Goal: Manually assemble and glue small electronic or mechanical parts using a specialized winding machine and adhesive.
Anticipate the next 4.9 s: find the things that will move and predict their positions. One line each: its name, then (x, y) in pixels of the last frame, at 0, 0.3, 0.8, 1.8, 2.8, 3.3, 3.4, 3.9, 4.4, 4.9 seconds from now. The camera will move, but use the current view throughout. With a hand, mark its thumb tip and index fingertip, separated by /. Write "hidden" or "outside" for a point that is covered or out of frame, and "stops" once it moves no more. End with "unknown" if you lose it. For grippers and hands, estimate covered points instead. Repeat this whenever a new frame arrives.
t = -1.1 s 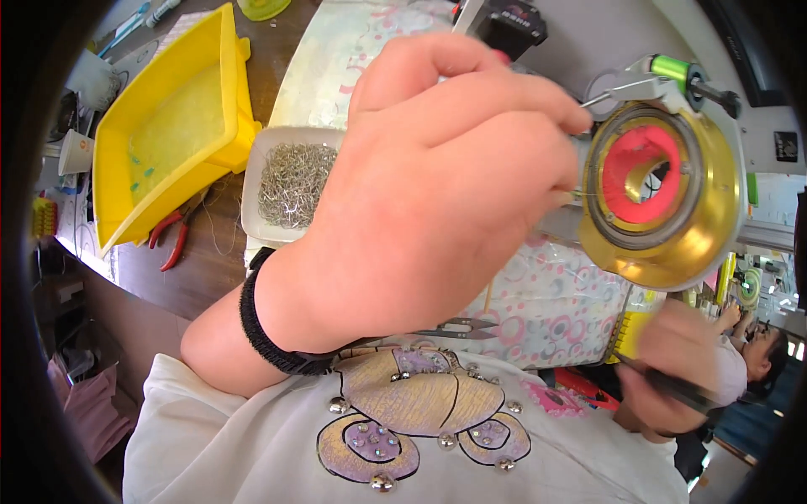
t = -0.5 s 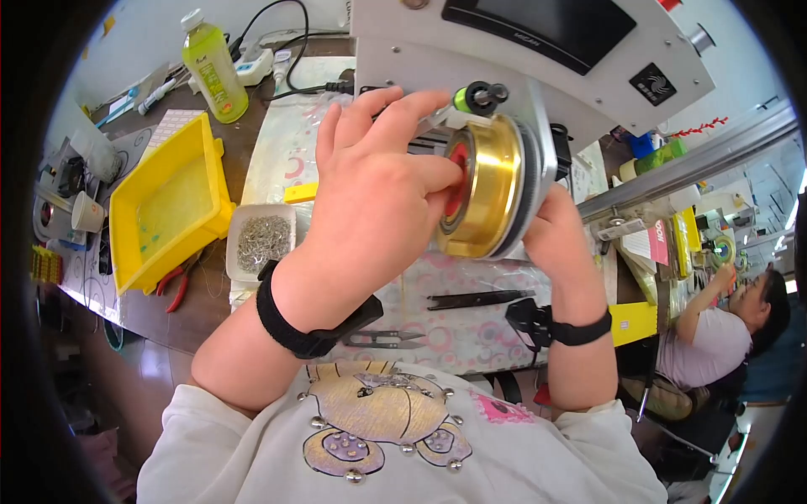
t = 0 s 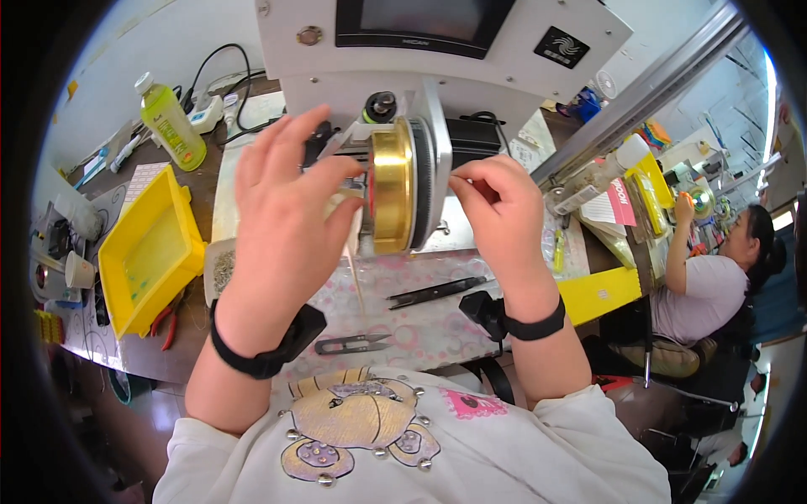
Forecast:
small metal hook with thin line: (436, 249) (481, 265) (503, 296) (490, 282) (404, 260) (466, 364) (473, 389) (496, 445) (513, 452) hidden
left hand: (341, 198)/(348, 176) (441, 304)/(439, 257) (473, 318)/(464, 310) (447, 294)/(459, 290) (388, 290)/(380, 288) (412, 348)/(432, 358) (413, 362)/(437, 381) (442, 414)/(471, 445) (487, 457)/(480, 443) (461, 371)/(486, 355)
right hand: (452, 191)/(453, 181) (508, 269)/(510, 256) (521, 292)/(543, 291) (500, 274)/(531, 250) (581, 186)/(595, 177) (575, 415)/(562, 376) (572, 429)/(548, 393) (507, 439)/(521, 438) (525, 448)/(534, 450) (599, 373)/(596, 365)

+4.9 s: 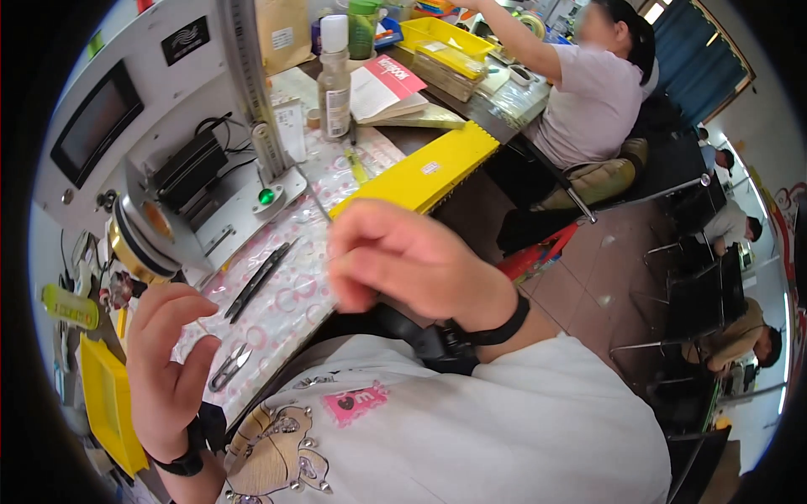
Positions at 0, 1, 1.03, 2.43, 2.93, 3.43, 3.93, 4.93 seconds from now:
left hand: (208, 342)/(199, 319) (356, 286)/(364, 228) stops
right hand: (345, 266)/(339, 259) (499, 153)/(496, 154) (498, 153)/(496, 154) (569, 281)/(571, 278) (432, 239)/(434, 229) (516, 243)/(510, 254) (586, 245)/(580, 248) (519, 227)/(521, 228)

